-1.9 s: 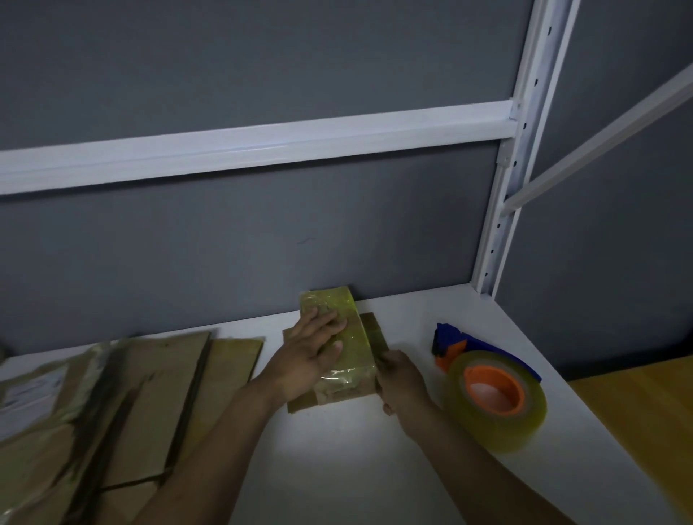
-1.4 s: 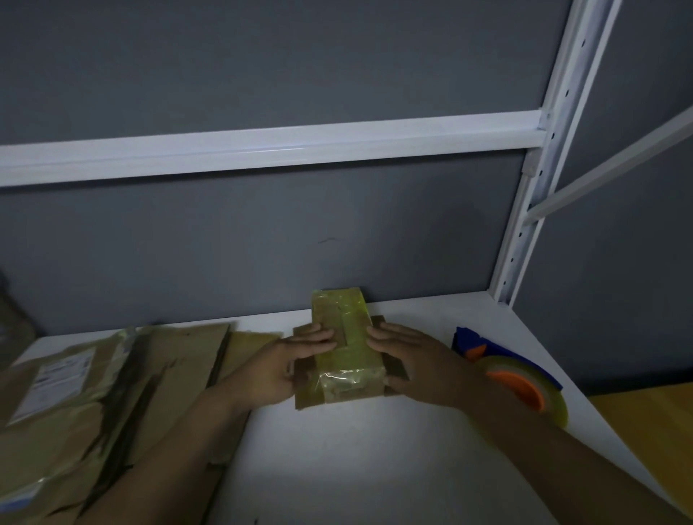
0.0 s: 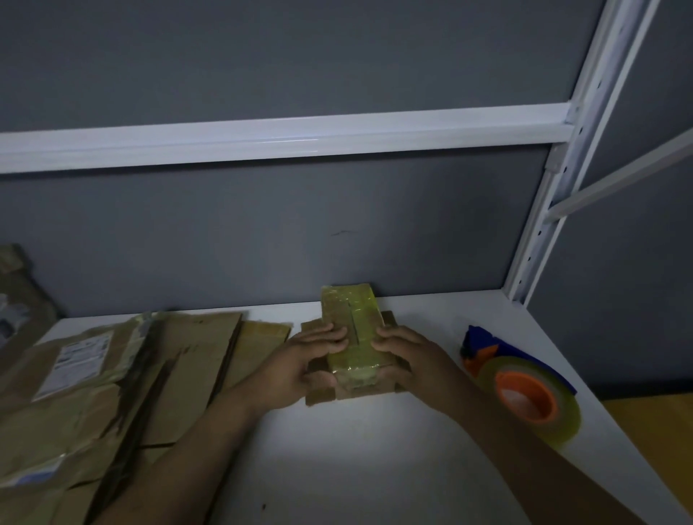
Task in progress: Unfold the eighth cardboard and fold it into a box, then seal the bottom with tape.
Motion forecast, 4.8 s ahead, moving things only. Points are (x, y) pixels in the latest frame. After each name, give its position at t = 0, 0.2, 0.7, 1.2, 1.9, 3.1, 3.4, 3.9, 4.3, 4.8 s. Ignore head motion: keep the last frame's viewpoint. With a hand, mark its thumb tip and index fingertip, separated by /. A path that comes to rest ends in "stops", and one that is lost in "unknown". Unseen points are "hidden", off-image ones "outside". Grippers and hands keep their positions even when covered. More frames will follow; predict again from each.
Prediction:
small cardboard box with yellow tape: (353, 342) (361, 364) (355, 346) (378, 350) (381, 325) (381, 325) (381, 325) (381, 325) (366, 316) (374, 317)
blue and orange tape dispenser with tape roll: (523, 388) (523, 388) (523, 388) (523, 388) (495, 356) (496, 354) (493, 356) (475, 359) (449, 356) (482, 364)
left hand: (347, 377)/(349, 338) (352, 366)/(350, 309) (342, 349)/(308, 291) (376, 392)/(342, 348) (471, 357)/(454, 352) (340, 300)/(348, 316) (337, 316)/(342, 329) (341, 338)/(320, 332) (379, 375)/(346, 302) (393, 384)/(380, 319)
right hand: (379, 363)/(372, 337) (407, 371)/(394, 353) (387, 372)/(393, 317) (413, 338)/(395, 298) (493, 344)/(503, 331) (478, 363)/(471, 299) (475, 362)/(462, 304) (453, 361)/(436, 311) (425, 354)/(409, 308) (461, 368)/(441, 316)

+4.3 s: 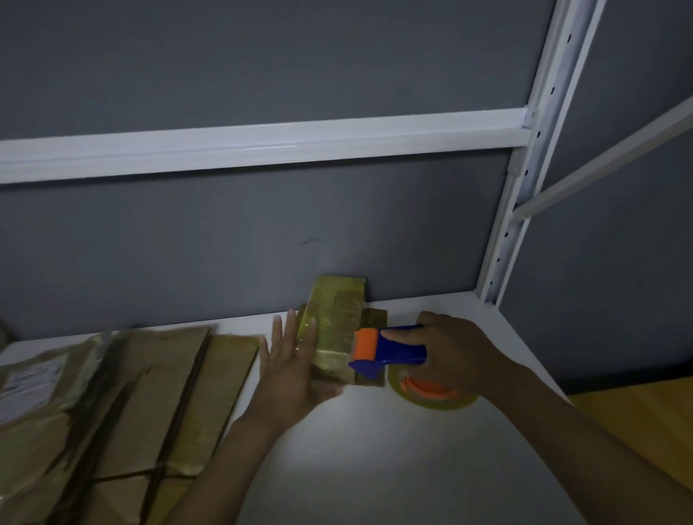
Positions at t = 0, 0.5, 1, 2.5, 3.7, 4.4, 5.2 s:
small cardboard box with yellow tape: (334, 327) (341, 327) (335, 328) (326, 332) (315, 332) (326, 357) (324, 383)
blue and orange tape dispenser with tape roll: (417, 364) (448, 371) (428, 379) (475, 387) stops
left hand: (349, 387)/(315, 312) (363, 395)/(350, 328) (367, 397)/(351, 322) (319, 336)/(325, 319) (327, 369)/(308, 352) (309, 327)/(294, 300) (307, 351)/(270, 319)
right hand: (395, 362)/(377, 316) (430, 375)/(410, 323) (403, 364)/(395, 343) (349, 359)/(339, 327) (322, 359)/(333, 346) (369, 336)/(361, 327) (338, 351)/(363, 305)

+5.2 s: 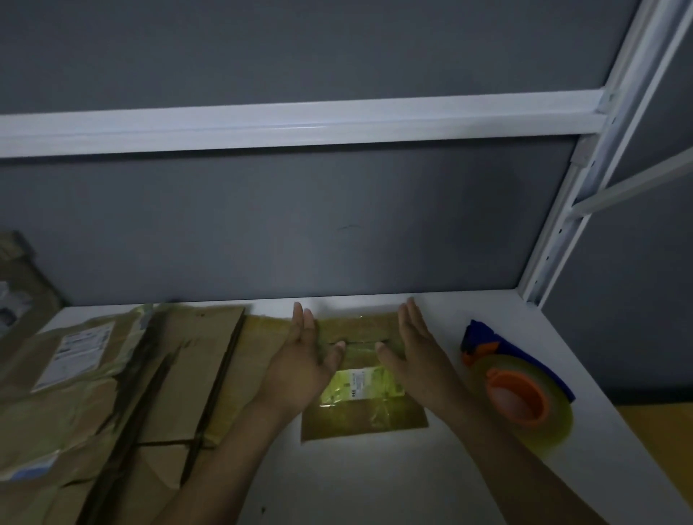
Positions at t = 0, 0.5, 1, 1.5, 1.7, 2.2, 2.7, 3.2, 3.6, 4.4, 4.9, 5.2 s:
small cardboard box with yellow tape: (361, 373) (361, 372) (360, 328) (365, 363) (367, 360) (368, 361) (371, 363) (336, 346) (41, 503) outside outside outside
left hand: (343, 340)/(306, 304) (341, 341)/(308, 360) (321, 331)/(291, 311) (318, 343)/(315, 337) (351, 352)/(304, 299) (298, 328)/(333, 322) (342, 402)/(300, 309) (297, 398)/(256, 340) outside outside outside outside
right hand: (375, 342)/(402, 297) (395, 342)/(400, 367) (400, 340)/(420, 301) (406, 335)/(420, 343) (394, 350)/(418, 311) (437, 374)/(412, 339) (418, 355)/(432, 307) (396, 338)/(392, 341) (101, 477)/(127, 489) outside outside outside

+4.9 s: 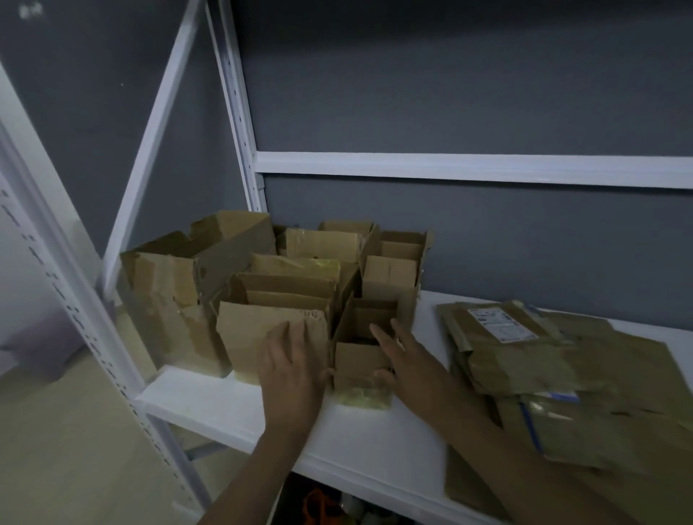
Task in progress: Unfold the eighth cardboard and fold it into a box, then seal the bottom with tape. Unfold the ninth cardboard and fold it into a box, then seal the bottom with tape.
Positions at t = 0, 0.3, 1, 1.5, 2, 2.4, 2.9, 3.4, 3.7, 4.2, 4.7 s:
brown cardboard carton with white shipping label: (511, 344) (511, 344) (506, 347) (499, 341) (608, 306) outside outside outside outside outside outside
left hand: (332, 379)/(299, 329) (312, 371)/(294, 325) (494, 376)/(471, 352) (503, 359)/(475, 351) (603, 276)/(576, 279) outside outside outside outside outside outside
right hand: (373, 366)/(373, 321) (364, 358)/(370, 326) (559, 405)/(551, 380) (556, 396)/(546, 367) outside outside outside outside outside outside outside

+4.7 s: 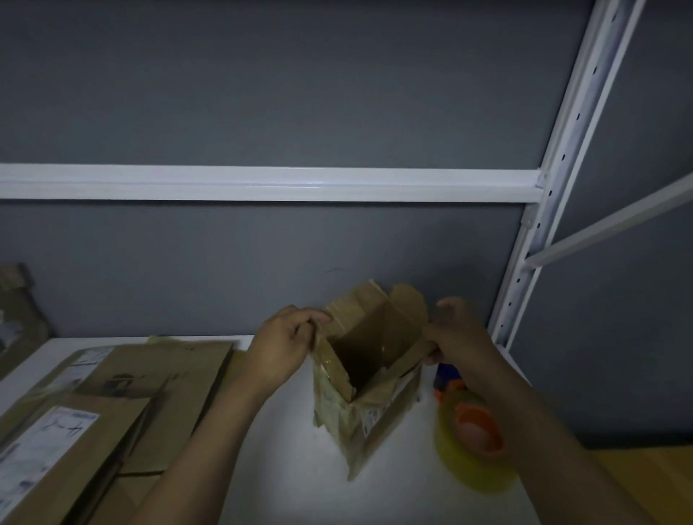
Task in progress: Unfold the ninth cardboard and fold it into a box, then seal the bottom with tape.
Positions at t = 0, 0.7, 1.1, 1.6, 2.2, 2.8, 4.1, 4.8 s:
blue and orange tape dispenser with tape roll: (474, 428) (474, 428) (474, 428) (474, 428) (474, 428) (476, 426) (431, 298) (417, 324)
brown cardboard carton with white shipping label: (370, 373) (364, 372) (363, 372) (363, 379) (361, 373) (377, 377) (364, 386) (357, 395)
left hand: (308, 318)/(333, 318) (335, 357)/(326, 335) (326, 330)/(339, 337) (343, 382)/(339, 333) (349, 382)/(337, 317) (375, 381)/(377, 315) (384, 400)/(372, 322) (349, 300)/(351, 306)
right hand: (417, 332)/(424, 319) (406, 335)/(399, 337) (389, 330)/(404, 313) (387, 335)/(412, 288) (368, 361)/(373, 322) (477, 405)/(475, 391) (447, 295)/(463, 267) (428, 312)/(433, 281)

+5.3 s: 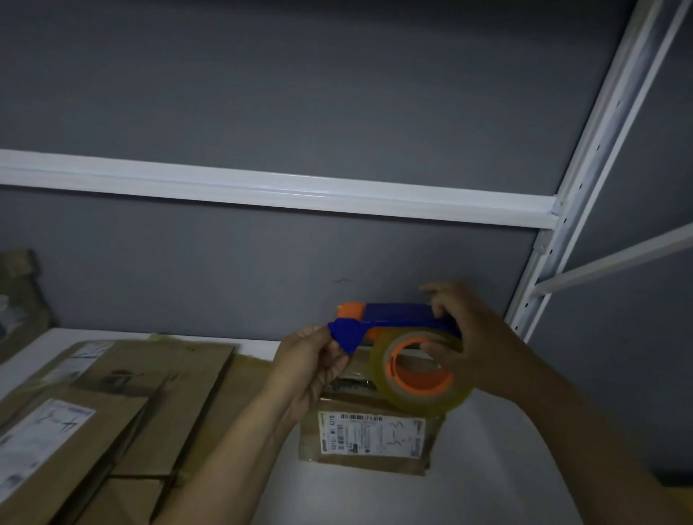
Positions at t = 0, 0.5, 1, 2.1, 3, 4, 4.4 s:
blue and orange tape dispenser with tape roll: (409, 355) (432, 345) (464, 343) (417, 355) (409, 366) (471, 390) (500, 405)
brown cardboard carton with white shipping label: (368, 422) (368, 422) (368, 422) (368, 422) (366, 422) (379, 421) (385, 416)
left hand: (336, 334)/(334, 337) (337, 333)/(335, 344) (329, 327)/(327, 331) (299, 349)/(297, 364) (345, 431)/(356, 350) (380, 443)/(375, 352) (371, 418)/(372, 359)
right hand: (416, 350)/(435, 324) (416, 338)/(404, 306) (446, 342)/(433, 312) (392, 359)/(379, 338) (386, 374)/(371, 348) (439, 401)/(427, 371) (465, 407)/(463, 378)

